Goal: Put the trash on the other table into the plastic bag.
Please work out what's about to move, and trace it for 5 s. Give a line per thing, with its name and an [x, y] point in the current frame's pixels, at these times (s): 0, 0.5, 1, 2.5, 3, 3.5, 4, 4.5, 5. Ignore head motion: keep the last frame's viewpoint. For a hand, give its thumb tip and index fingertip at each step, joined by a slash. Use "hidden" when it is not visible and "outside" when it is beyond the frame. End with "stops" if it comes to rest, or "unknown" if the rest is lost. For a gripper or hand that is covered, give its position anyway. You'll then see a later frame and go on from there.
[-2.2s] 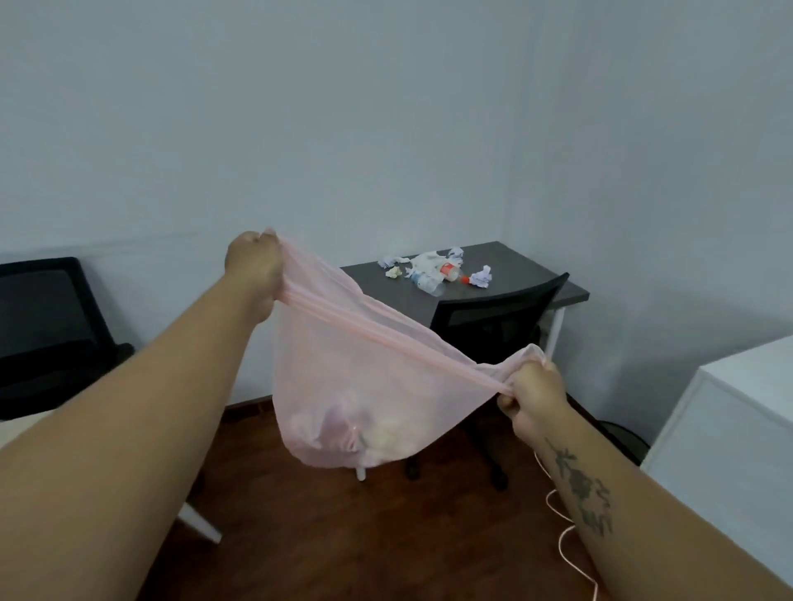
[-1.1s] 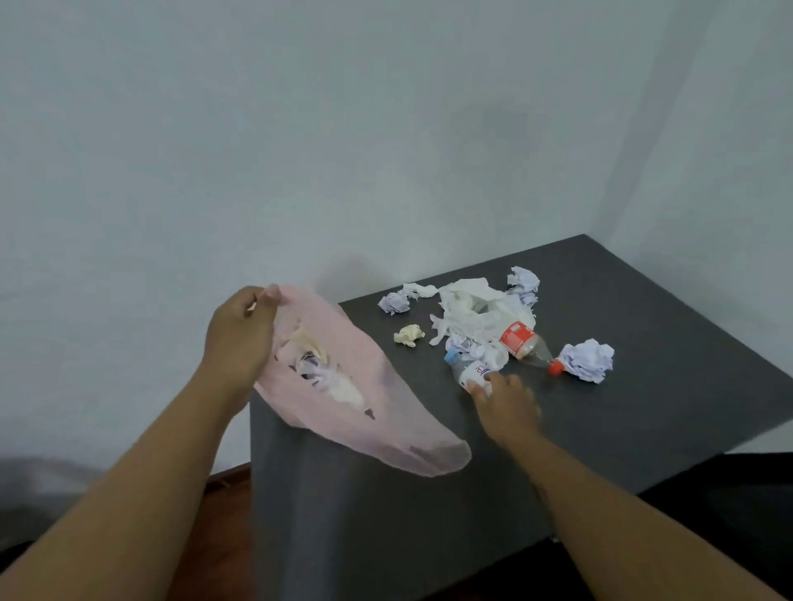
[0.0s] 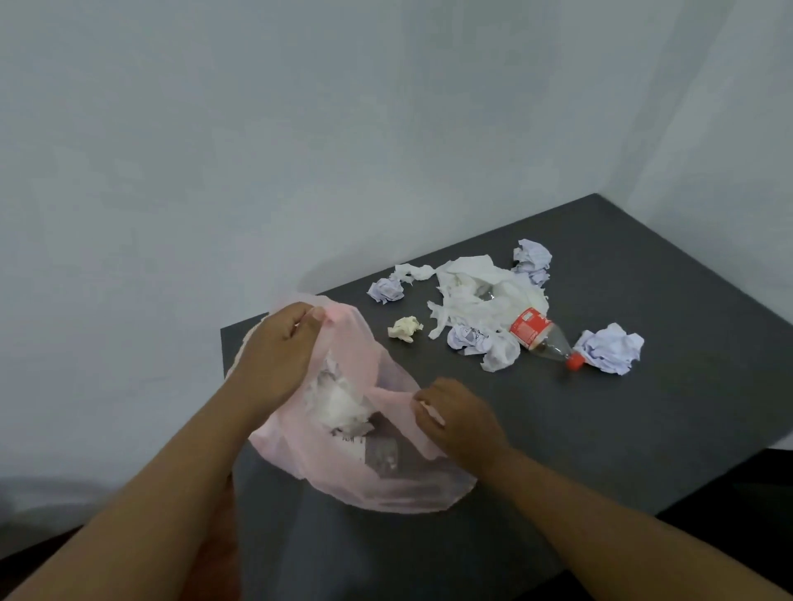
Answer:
pink plastic bag: [353, 415] [360, 410] [358, 411] [305, 404] [339, 386] [350, 391] [344, 376] stops
cola bottle with red label: [532, 328] [526, 329] [520, 354] [321, 380] stops
crumpled white paper ball: [611, 348] [608, 349] [552, 430] [358, 415] stops
white tissue bunched with a paper ball: [489, 322] [489, 322] [489, 322] [489, 322] [492, 309] [485, 349] [356, 375] [348, 361] [348, 361]
twisted white and yellowish tissue: hidden hidden hidden [441, 314] [441, 314] [441, 314] [441, 314] [441, 314] [426, 403]
left hand: [313, 305]/[324, 332] [337, 312]/[337, 338] [336, 298]/[334, 332] [290, 287]/[307, 302] [327, 284]/[339, 298] [349, 286]/[359, 301] [320, 274]/[330, 294] [333, 264]/[341, 282] [336, 263]/[344, 281]
right hand: [418, 404]/[417, 399] [547, 365]/[565, 359] [540, 404]/[560, 412] [370, 372]/[383, 381] [440, 350]/[462, 307] [459, 371]/[473, 370] [302, 400]/[310, 372] [409, 404]/[431, 352] [426, 401]/[433, 393]

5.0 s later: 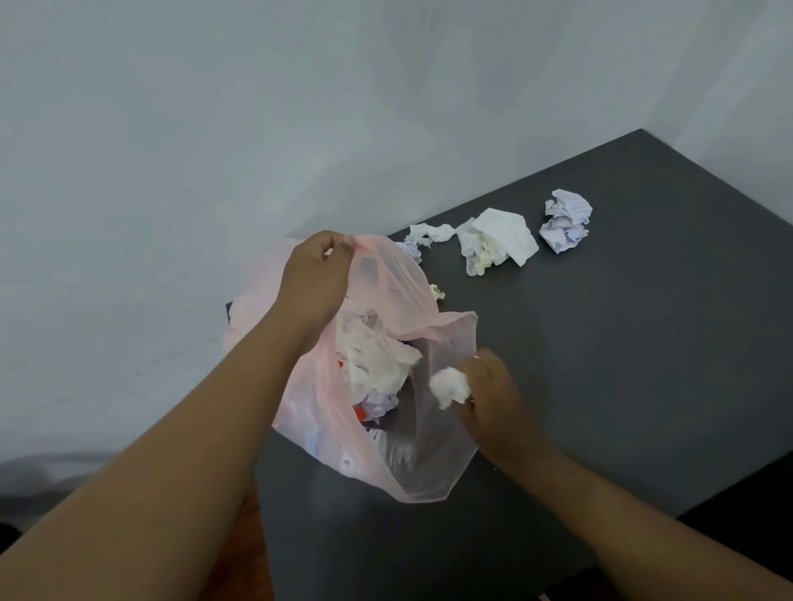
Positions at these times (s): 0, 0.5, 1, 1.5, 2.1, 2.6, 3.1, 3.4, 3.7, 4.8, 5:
pink plastic bag: [359, 366] [348, 376] [338, 369] [340, 358] [344, 384] [338, 378] [348, 365] [346, 361] [346, 368] [360, 348] [360, 346]
twisted white and yellowish tissue: [452, 387] [404, 422] stops
handful of small paper and tissue scraps: [419, 242] [419, 242] [419, 242] [415, 260] [388, 336] [370, 371] stops
large white napkin with yellowish wad: [497, 239] [497, 239] [497, 239] [497, 239] [497, 239] [497, 239] [497, 239] [487, 276] [467, 285] [454, 375] [454, 375]
crumpled lined paper: [565, 221] [565, 221] [565, 221] [565, 221] [565, 221] [565, 221] [565, 221] [565, 221] [565, 221] [565, 221] [549, 230]
left hand: [344, 235]/[355, 256] [324, 254]/[339, 271] [299, 277]/[318, 293] [303, 273]/[323, 284] [307, 258]/[327, 269] [311, 250]/[329, 266] [334, 252]/[350, 261] [334, 249]/[348, 257] [335, 249]/[347, 269] [361, 231]/[375, 247] [362, 235]/[375, 250]
right hand: [453, 386]/[460, 377] [390, 385]/[390, 339] [395, 310]/[388, 252] [403, 281]/[406, 264] [373, 357]/[370, 335] [357, 432]/[332, 371] [451, 255]/[467, 209] [484, 289]/[492, 281] [465, 289]/[473, 293] [530, 248]/[552, 194] [532, 267]/[542, 242]

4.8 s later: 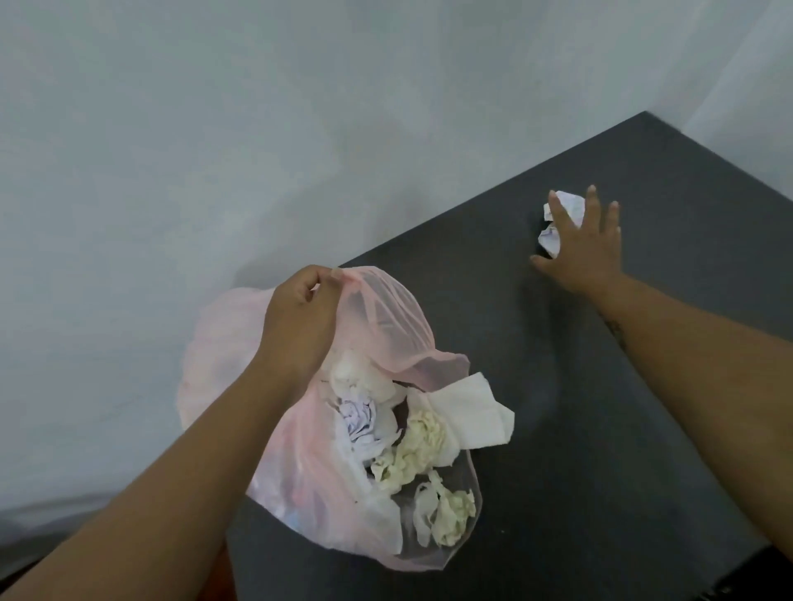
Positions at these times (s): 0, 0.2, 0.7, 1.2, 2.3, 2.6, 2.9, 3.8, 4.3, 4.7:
pink plastic bag: [341, 415] [339, 419] [340, 399] [343, 397] [349, 398] [361, 388] [361, 307] [408, 259] [465, 327] [465, 360]
crumpled lined paper: [561, 221] [552, 236] [465, 341] [640, 414] stops
left hand: [333, 269]/[351, 286] [335, 271]/[352, 288] [301, 270]/[321, 285] [273, 307]/[294, 317] [246, 345]/[275, 357] [244, 342]/[273, 359] [87, 227]/[128, 241] [149, 160]/[158, 199] [294, 325]/[295, 319] [393, 528]/[372, 485]
right hand: [532, 260]/[556, 197] [535, 279]/[545, 249] [477, 385]/[488, 373] [483, 377]/[505, 349] [473, 398]/[472, 410] [510, 387]/[494, 386] [518, 186]/[510, 215] [643, 25]/[625, 72] [649, 296]/[667, 251] outside

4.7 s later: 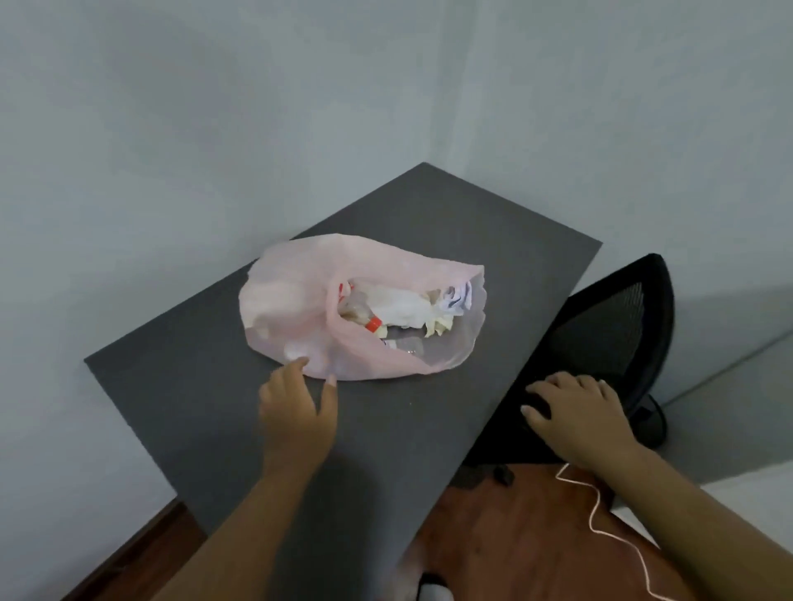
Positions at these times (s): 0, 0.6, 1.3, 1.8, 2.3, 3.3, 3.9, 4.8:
black mesh office chair: [601, 347] [624, 379] [666, 366] [684, 349] stops
bunch of white and yellow paper scraps: hidden [496, 442] [496, 442] [496, 442] [496, 442] [496, 442] [499, 450] [525, 331]
crumpled paper with blue print: hidden [514, 416] [514, 416] [514, 416] [514, 416] [533, 425] [544, 425] [546, 278]
left hand: [327, 385]/[306, 367] [408, 467]/[394, 432] [474, 441]/[445, 406] [565, 462]/[557, 426] [569, 449]/[547, 387] [560, 438]/[535, 406] [525, 416]/[517, 406] [546, 326]/[543, 314]
right hand: [521, 398]/[523, 388] [643, 456]/[635, 443] [757, 427]/[750, 404] [664, 442]/[647, 394] [613, 446]/[590, 397] [551, 411]/[541, 394] [555, 413]/[547, 402] [566, 286]/[559, 276]

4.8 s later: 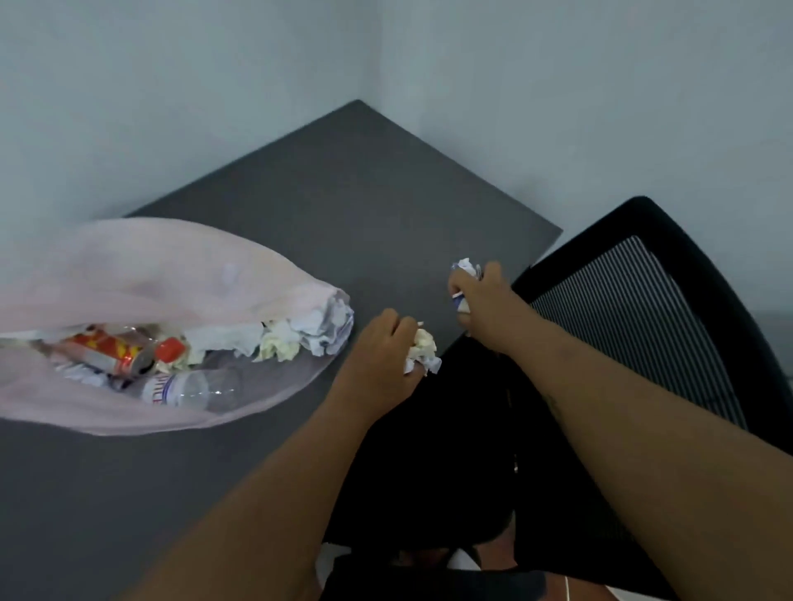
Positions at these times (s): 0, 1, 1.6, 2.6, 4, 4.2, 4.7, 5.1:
pink plastic bag: [155, 322] [155, 322] [155, 322] [155, 322] [187, 324] [185, 321] [194, 324] [197, 319]
black mesh office chair: [619, 372] [615, 415] [609, 444] [385, 422] stops
bunch of white and yellow paper scraps: [421, 351] [380, 339] [380, 339] [380, 339] [135, 317] [174, 314] stops
crumpled paper with blue print: [465, 279] [378, 257] stops
left hand: [412, 366]/[407, 350] [341, 449]/[343, 399] [329, 451]/[334, 402] [265, 419]/[274, 399] [128, 185]/[87, 210] [125, 180]/[86, 204] [162, 214]/[122, 232] [156, 204]/[120, 221]
right hand: [460, 306]/[456, 290] [655, 409]/[675, 340] [662, 493]/[682, 444] [259, 557]/[246, 553] [110, 315]/[128, 300] [91, 365]/[83, 274] [341, 281]/[344, 225] [376, 291]/[378, 289]

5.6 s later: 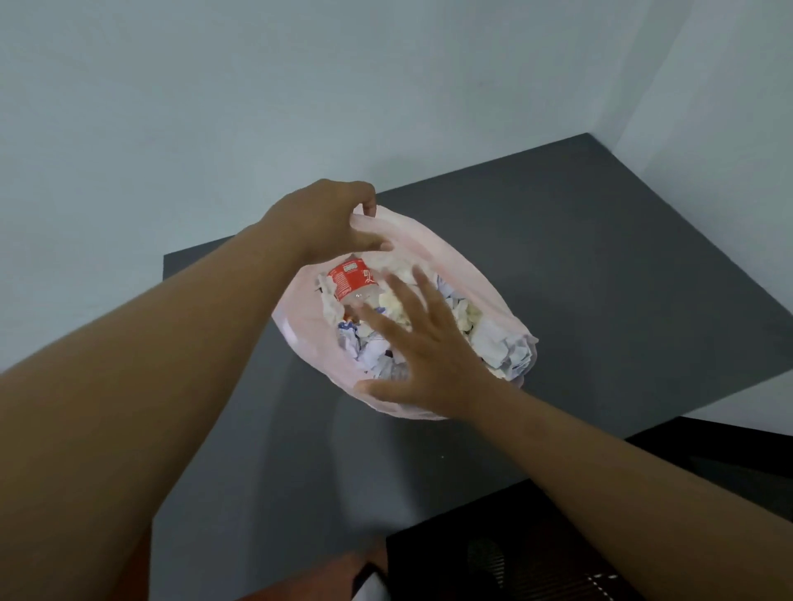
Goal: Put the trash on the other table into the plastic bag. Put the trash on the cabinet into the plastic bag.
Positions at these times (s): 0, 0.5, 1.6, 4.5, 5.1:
pink plastic bag: [396, 310] [390, 318] [351, 266] hidden hidden
left hand: [391, 238]/[370, 216] [344, 292]/[247, 252] [237, 280]/[266, 269] unknown
right hand: [359, 378]/[361, 302] [520, 342]/[554, 318] [527, 189]/[508, 185] unknown

